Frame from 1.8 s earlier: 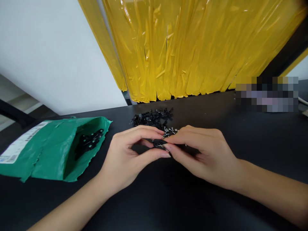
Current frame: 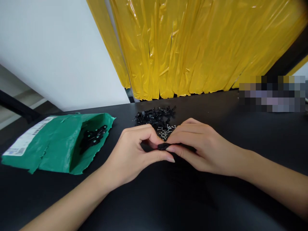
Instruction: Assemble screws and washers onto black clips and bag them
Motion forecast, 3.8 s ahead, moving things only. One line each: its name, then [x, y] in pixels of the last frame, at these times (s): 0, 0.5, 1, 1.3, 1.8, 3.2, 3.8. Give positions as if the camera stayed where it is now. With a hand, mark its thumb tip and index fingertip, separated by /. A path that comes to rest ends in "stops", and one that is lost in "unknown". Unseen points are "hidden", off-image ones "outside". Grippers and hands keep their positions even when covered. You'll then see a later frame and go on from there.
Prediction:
small black plastic clip: [163, 146] [160, 125] [151, 125] [153, 125] [156, 126] [165, 131] [166, 135]
left hand: [175, 154]/[161, 151] [163, 124]/[166, 125] [158, 128]/[146, 132] [160, 130]/[149, 131] [163, 132]/[157, 133] [165, 138]/[163, 143] [167, 142]/[165, 143]
right hand: [170, 149]/[168, 149] [166, 133]/[164, 142] [168, 145]/[165, 147] [169, 144]/[167, 149] [168, 146]/[166, 151] [166, 133]/[163, 128] [169, 136]/[164, 136]

